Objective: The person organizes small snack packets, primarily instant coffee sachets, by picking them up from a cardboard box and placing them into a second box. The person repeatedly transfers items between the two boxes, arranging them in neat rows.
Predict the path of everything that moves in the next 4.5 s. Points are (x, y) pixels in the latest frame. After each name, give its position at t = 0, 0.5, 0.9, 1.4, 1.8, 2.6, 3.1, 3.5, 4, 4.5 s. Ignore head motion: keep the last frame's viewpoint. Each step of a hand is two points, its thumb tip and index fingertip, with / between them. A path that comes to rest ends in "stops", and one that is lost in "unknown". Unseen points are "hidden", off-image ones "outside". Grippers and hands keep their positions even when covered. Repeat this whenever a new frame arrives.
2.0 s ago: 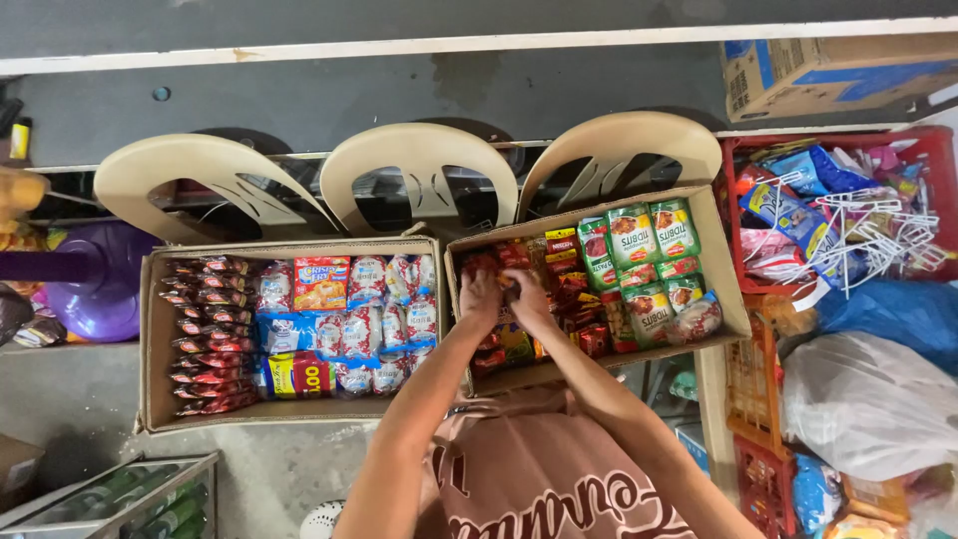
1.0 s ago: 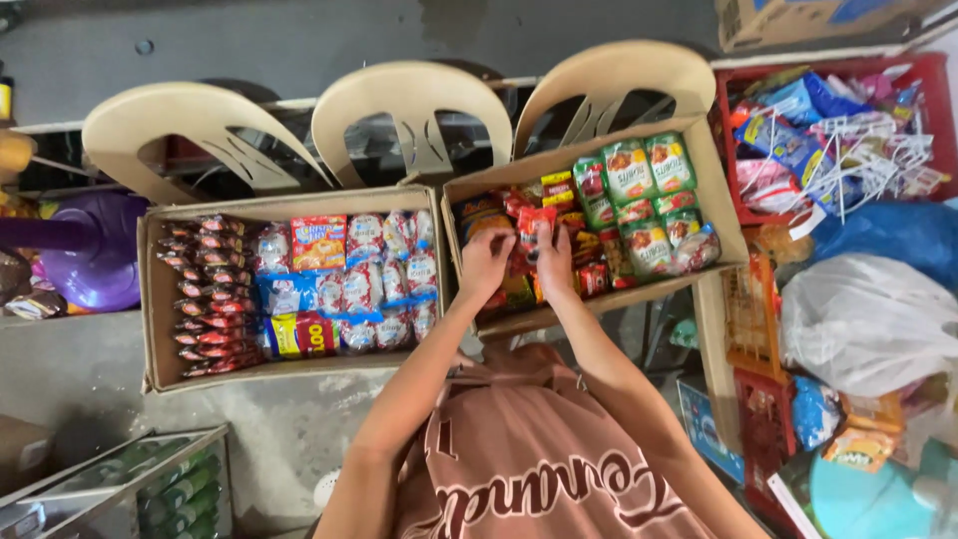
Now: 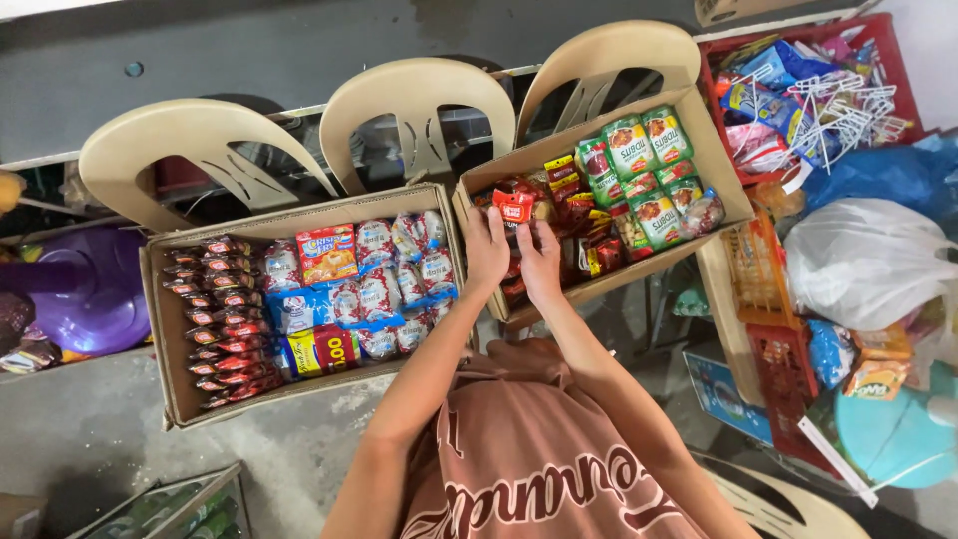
red coffee sachet bunch: (512, 213) (518, 255) (516, 283) (472, 351) (423, 388) (248, 385) (237, 368) (232, 374) (246, 361) (240, 355)
left hand: (494, 208)/(491, 214) (504, 235)/(502, 241) (502, 264)/(500, 271) (466, 335)/(463, 335) (407, 372)/(412, 371) (226, 376)/(236, 371) (201, 388)/(206, 383) (248, 385)/(253, 383) (255, 381)/(257, 369) (247, 373)/(246, 371)
right hand: (521, 226)/(518, 222) (544, 239)/(527, 237) (544, 268)/(528, 274) (497, 331)/(482, 331) (448, 363)/(436, 368) (264, 367)/(271, 368) (252, 373)/(262, 354) (245, 376)/(251, 359) (258, 363)/(253, 352) (249, 361)/(240, 348)

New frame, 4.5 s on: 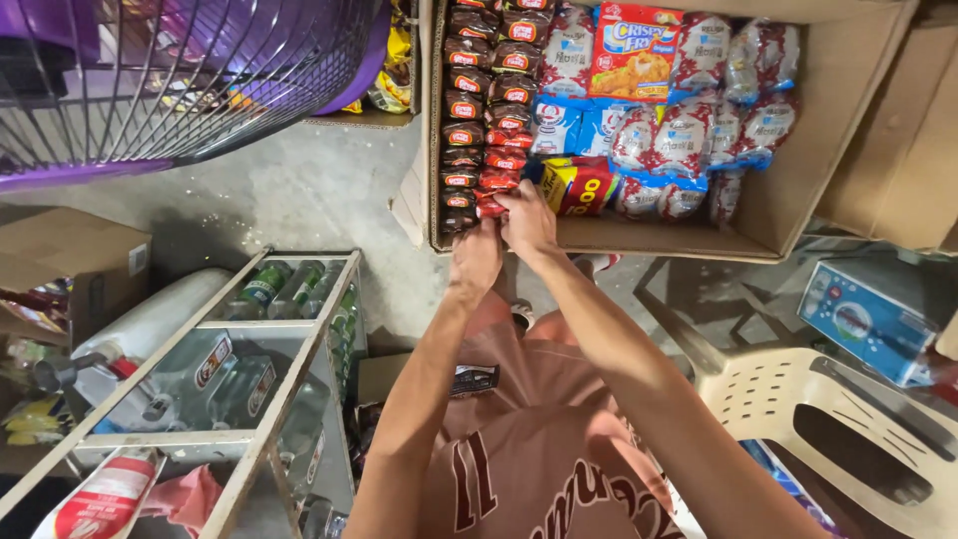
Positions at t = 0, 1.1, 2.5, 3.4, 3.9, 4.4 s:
red coffee sachet bunch: (493, 205) (496, 198) hidden (449, 214) stops
left hand: (496, 233)/(489, 228) (496, 225)/(497, 226) (527, 181)/(502, 133) (687, 328)/(671, 281) (931, 347)/(908, 314) outside
right hand: (506, 218)/(494, 196) (516, 200)/(512, 197) (521, 59)/(533, 34) (819, 302)/(796, 261) outside outside

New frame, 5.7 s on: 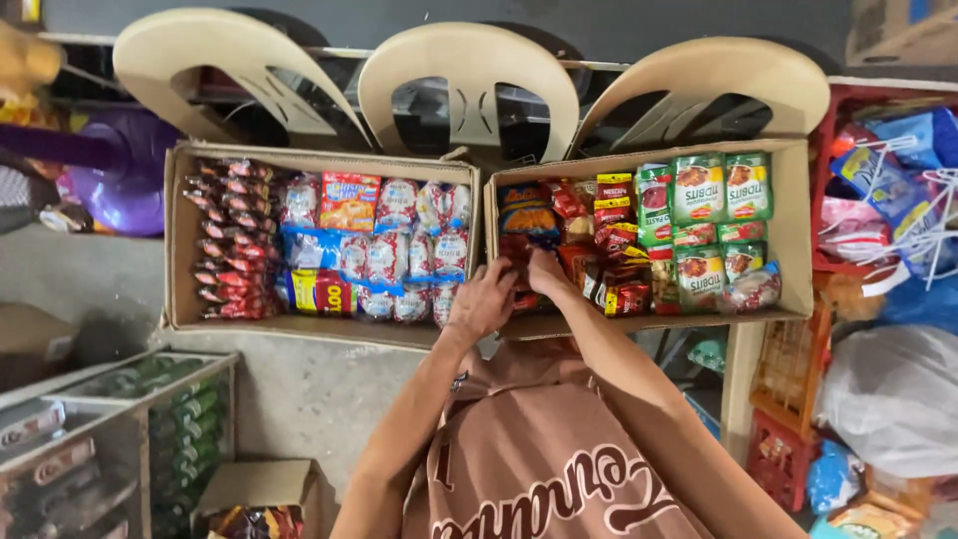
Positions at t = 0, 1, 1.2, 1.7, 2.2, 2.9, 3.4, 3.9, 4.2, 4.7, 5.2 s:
red and black coffee sachets: (521, 275) (527, 226) (532, 233) (505, 234) (435, 256) (335, 320) (331, 323) (328, 331) (304, 321) (286, 265) (311, 261)
left hand: (511, 298)/(515, 271) (514, 231)/(506, 231) (512, 238)/(504, 236) (490, 252)/(485, 241) (421, 274)/(414, 261) (315, 331)/(312, 317) (327, 347)/(313, 317) (324, 349)/(311, 328) (301, 337)/(289, 316) (263, 290)/(257, 280) (298, 280)/(292, 267)
right hand: (516, 260)/(520, 255) (537, 239)/(545, 229) (543, 238)/(550, 236) (524, 240)/(530, 234) (449, 272)/(457, 255) (339, 327)/(345, 309) (337, 330)/(341, 314) (330, 334)/(335, 318) (305, 325)/(312, 310) (294, 268)/(305, 254) (326, 273)/(330, 268)

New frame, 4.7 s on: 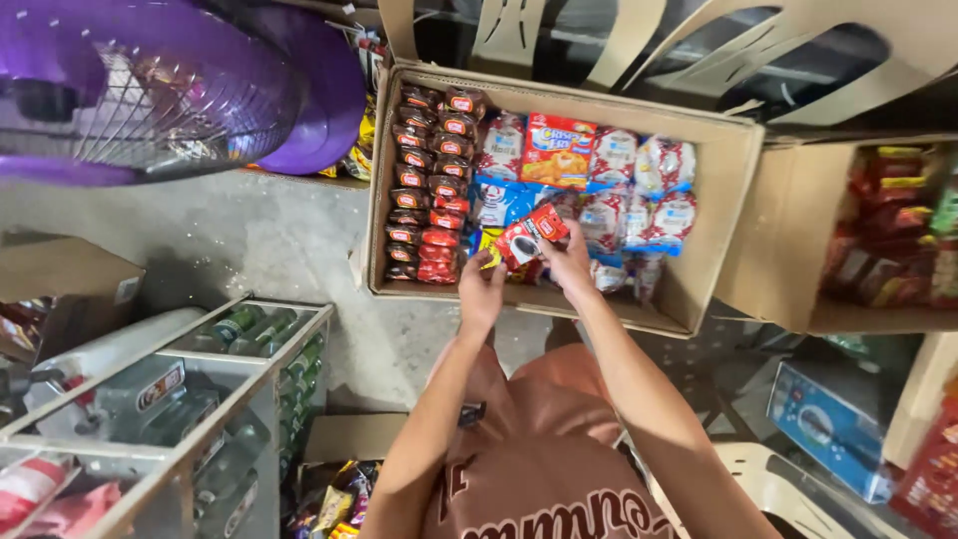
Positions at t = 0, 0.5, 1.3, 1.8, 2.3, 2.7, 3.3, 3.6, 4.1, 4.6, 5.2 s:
red and black coffee sachets: (530, 237) (511, 228) (510, 219) (517, 205) stops
red and black coffee sachets: (861, 185) (861, 185) (861, 185) (861, 185) (861, 185) (850, 170) (923, 223) (849, 241) (590, 232) (523, 232) (519, 232)
left hand: (503, 265)/(487, 252) (505, 252)/(493, 235) (509, 253)/(496, 225) (590, 243)/(584, 219) (873, 216)/(899, 192) (842, 182)/(873, 136) outside (879, 194)/(879, 187) (584, 209)/(579, 196) (509, 240)/(518, 212) (518, 251)/(524, 216)
right hand: (540, 240)/(552, 223) (518, 243)/(522, 238) (518, 243)/(523, 231) (613, 251)/(619, 238) (904, 212)/(912, 205) (875, 194)/(888, 159) outside (937, 233)/(917, 223) (618, 231)/(617, 215) (539, 231)/(533, 220) (532, 208)/(536, 203)

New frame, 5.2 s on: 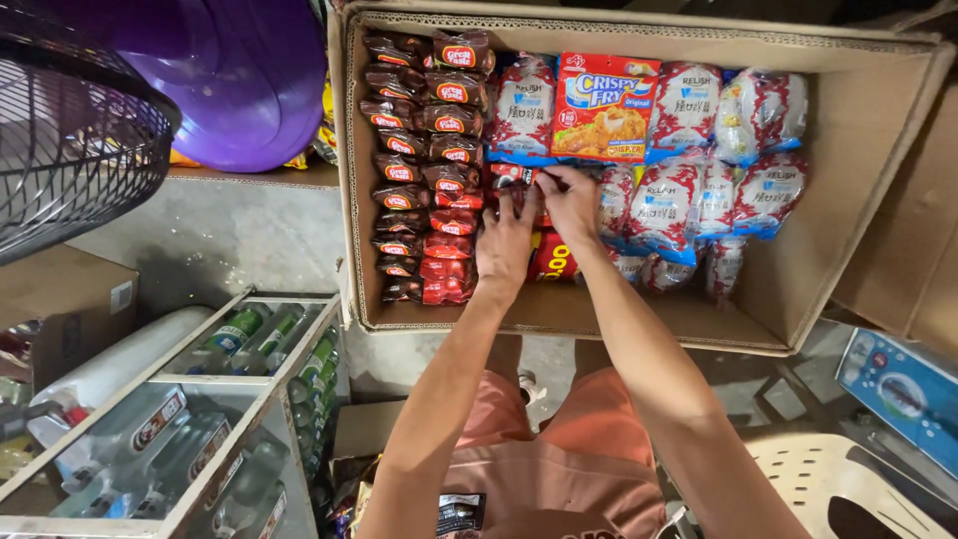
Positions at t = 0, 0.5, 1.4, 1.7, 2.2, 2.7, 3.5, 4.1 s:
left hand: (526, 237)/(530, 188) (520, 227)/(527, 190) (513, 210)/(508, 165) (511, 205)/(511, 160) (523, 168)/(519, 122) (526, 166)/(520, 124) (528, 162)/(516, 118) (523, 138)/(527, 92)
right hand: (540, 175)/(545, 166) (531, 154)/(537, 150) (538, 218)/(529, 174) (539, 212)/(525, 170) (546, 192)/(541, 137) (532, 193)/(536, 133) (540, 180)/(530, 130) (541, 158)/(533, 104)

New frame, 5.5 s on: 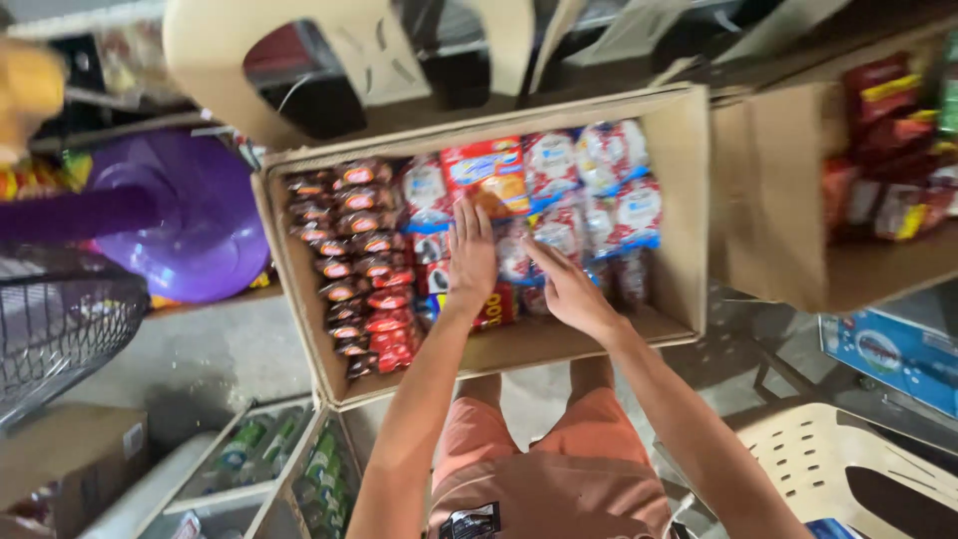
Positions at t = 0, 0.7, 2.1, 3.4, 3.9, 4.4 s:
red coffee sachet stack: hidden (920, 202) (868, 204) (428, 176) (420, 167) (423, 166)
left hand: (486, 239)/(475, 204) (892, 211)/(927, 154) (855, 201)/(818, 214) (415, 192)/(424, 191) (407, 177)/(423, 171) (406, 172)/(419, 162)
right hand: (552, 280)/(525, 240) (951, 175)/outside (925, 192)/(874, 188) (417, 172)/(427, 155) (429, 164)/(441, 156) (437, 161)/(445, 160)

